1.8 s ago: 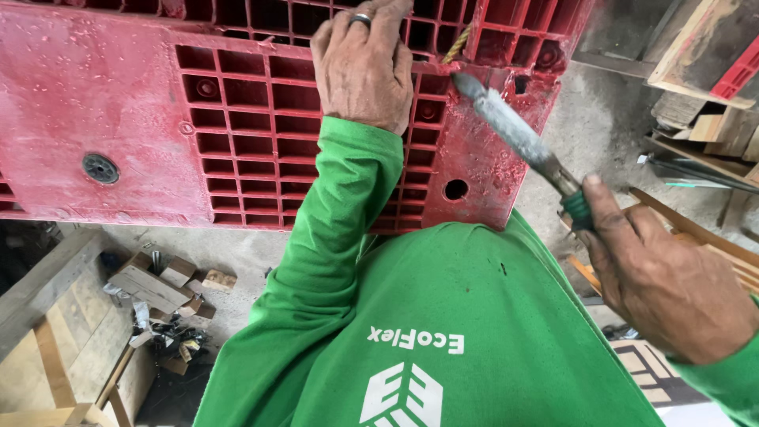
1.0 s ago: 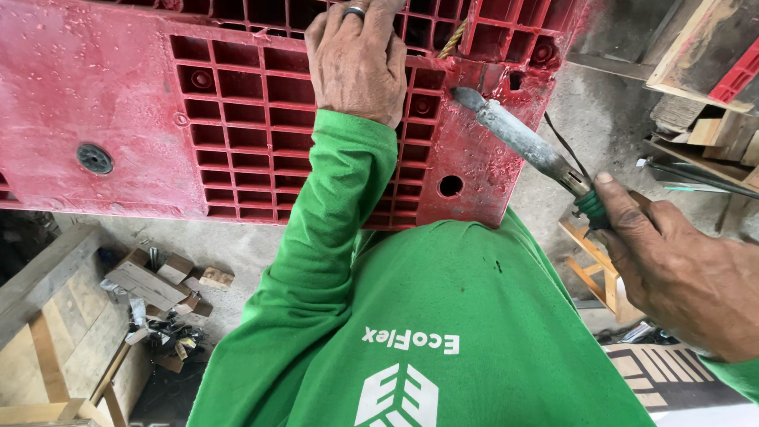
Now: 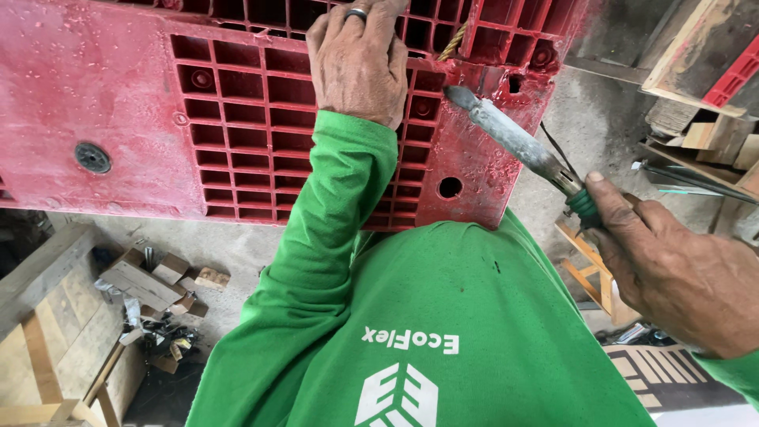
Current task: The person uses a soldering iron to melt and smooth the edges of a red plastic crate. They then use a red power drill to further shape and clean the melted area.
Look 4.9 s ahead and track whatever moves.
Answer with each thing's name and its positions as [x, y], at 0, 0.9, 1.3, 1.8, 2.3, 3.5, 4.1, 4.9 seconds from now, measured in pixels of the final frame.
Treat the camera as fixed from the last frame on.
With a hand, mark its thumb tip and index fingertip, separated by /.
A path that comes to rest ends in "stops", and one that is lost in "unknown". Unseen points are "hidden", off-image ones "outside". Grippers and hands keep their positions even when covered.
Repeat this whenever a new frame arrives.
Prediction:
green-handled soldering iron: [548, 165] [550, 169] [542, 166] [554, 175] [560, 171] [570, 171] [561, 164] [559, 162]
right hand: [599, 252]/[597, 180] [602, 266]/[597, 197] [580, 261]/[589, 189] [598, 256]/[596, 188] [601, 254]/[607, 184] [619, 253]/[614, 185] [605, 250]/[603, 178] [603, 246]/[602, 180]

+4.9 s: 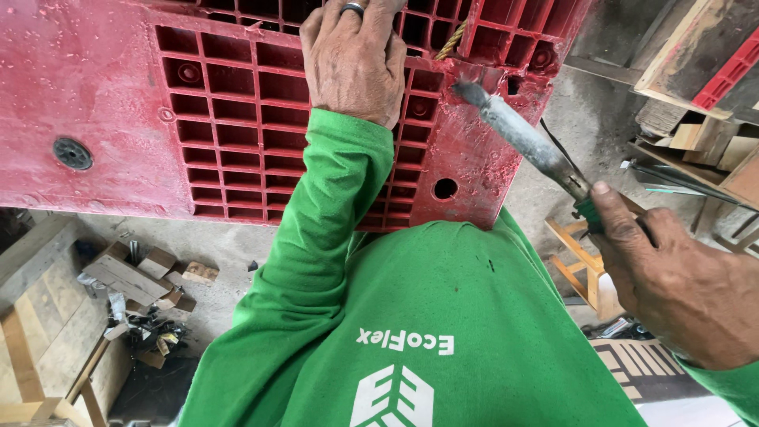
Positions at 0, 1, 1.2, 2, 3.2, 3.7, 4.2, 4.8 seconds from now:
green-handled soldering iron: [556, 166] [542, 171] [555, 173] [545, 164] [573, 177] [562, 165] [558, 171] [542, 146]
right hand: [597, 252]/[598, 186] [594, 250]/[583, 180] [606, 258]/[598, 189] [597, 253]/[592, 181] [621, 258]/[620, 192] [609, 249]/[611, 182] [612, 251]/[606, 189] [586, 236]/[590, 165]

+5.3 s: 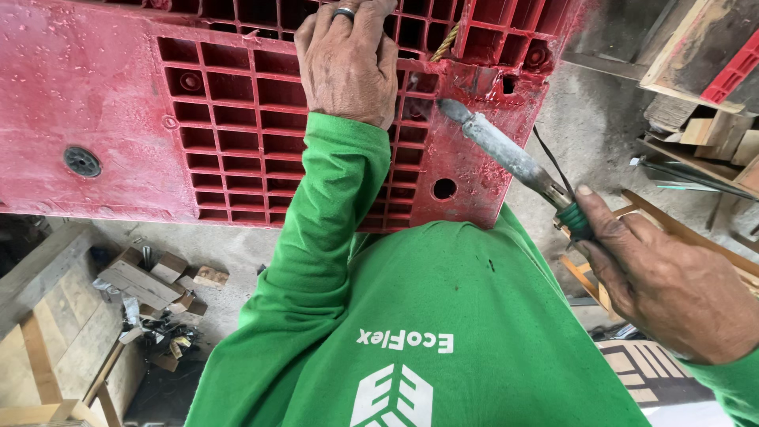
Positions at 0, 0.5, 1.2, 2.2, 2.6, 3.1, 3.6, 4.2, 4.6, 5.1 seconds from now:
green-handled soldering iron: [537, 178] [550, 173] [567, 173] [576, 163] [599, 167] [489, 175] [559, 184] [610, 150] [612, 162] [610, 167]
left hand: [386, 29]/outside [384, 30]/outside [386, 28]/outside [360, 35]/[364, 11] [443, 201]/[421, 213] [583, 208]/[551, 182] [649, 203]/[591, 222] [716, 167]/[628, 198] [720, 172]/[624, 202] [707, 183]/[621, 204]
right hand: [579, 263]/[580, 189] [588, 256]/[592, 185] [614, 257]/[610, 192] [623, 229]/[626, 171] [672, 222]/[662, 176] [608, 229]/[582, 186] outside outside/[519, 8] outside/[525, 16] outside/[520, 16]

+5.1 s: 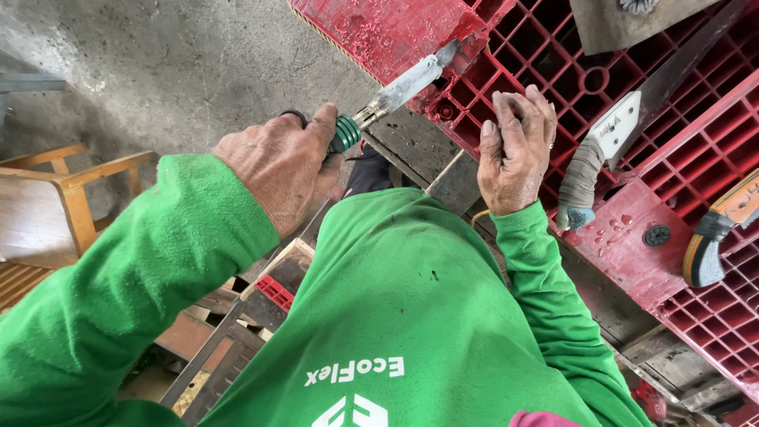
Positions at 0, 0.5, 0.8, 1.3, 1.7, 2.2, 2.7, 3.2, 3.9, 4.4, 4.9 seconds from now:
green-handled soldering iron: [379, 104] [378, 99] [378, 104] [372, 121] [368, 130] [372, 122] [386, 100] [384, 111] [370, 102] [372, 127] [365, 144]
left hand: [339, 166]/[325, 112] [318, 165]/[321, 92] [336, 175]/[323, 108] [326, 189]/[315, 125] [331, 203]/[314, 130] [318, 190]/[318, 120] [334, 172]/[332, 101] [349, 170]/[327, 114] [318, 163]/[317, 101] [341, 191]/[316, 130] [333, 209]/[308, 151]

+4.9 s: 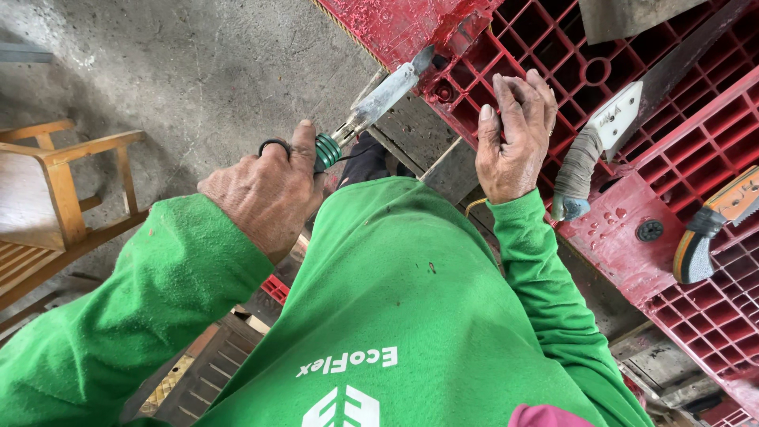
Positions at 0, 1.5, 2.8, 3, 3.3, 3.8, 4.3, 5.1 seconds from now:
green-handled soldering iron: [359, 119] [375, 102] [409, 66] [406, 64] [386, 77] [365, 106] [361, 115] [366, 114]
left hand: [323, 185]/[300, 124] [344, 165]/[319, 105] [366, 128]/[353, 65] [360, 128]/[346, 64] [338, 138]/[325, 78] [335, 167]/[310, 111] [330, 174]/[306, 116] [330, 176]/[309, 114]

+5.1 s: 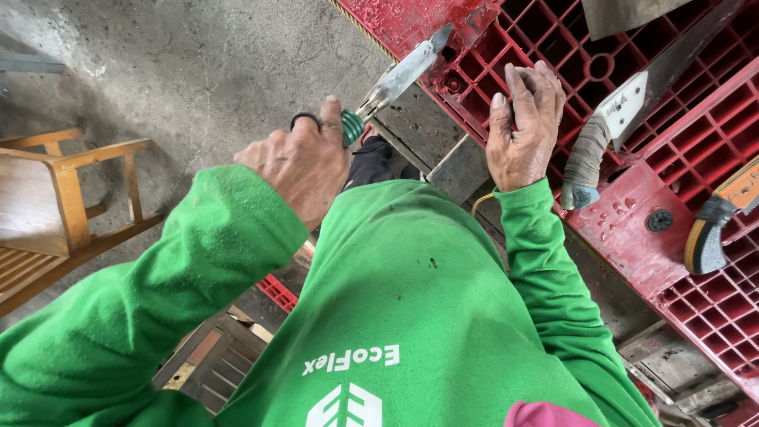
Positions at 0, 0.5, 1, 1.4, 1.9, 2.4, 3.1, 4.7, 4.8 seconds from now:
green-handled soldering iron: [378, 97] [392, 91] [380, 85] [365, 113] [365, 110] [440, 37] [506, 196] [454, 150] [455, 157]
left hand: [342, 158]/[322, 98] [353, 150]/[336, 97] [330, 149]/[326, 86] [335, 170]/[315, 114] [329, 167]/[312, 110] [389, 124]/[362, 25] [359, 103]/[405, 28] outside outside
right hand: [498, 97]/[510, 66] [499, 96]/[512, 67] [498, 96]/[509, 68] [499, 95]/[512, 67] [504, 95]/[514, 69] [423, 164]/[414, 134] [456, 253]/[482, 244] [443, 225]/[472, 180] [446, 232]/[475, 189]

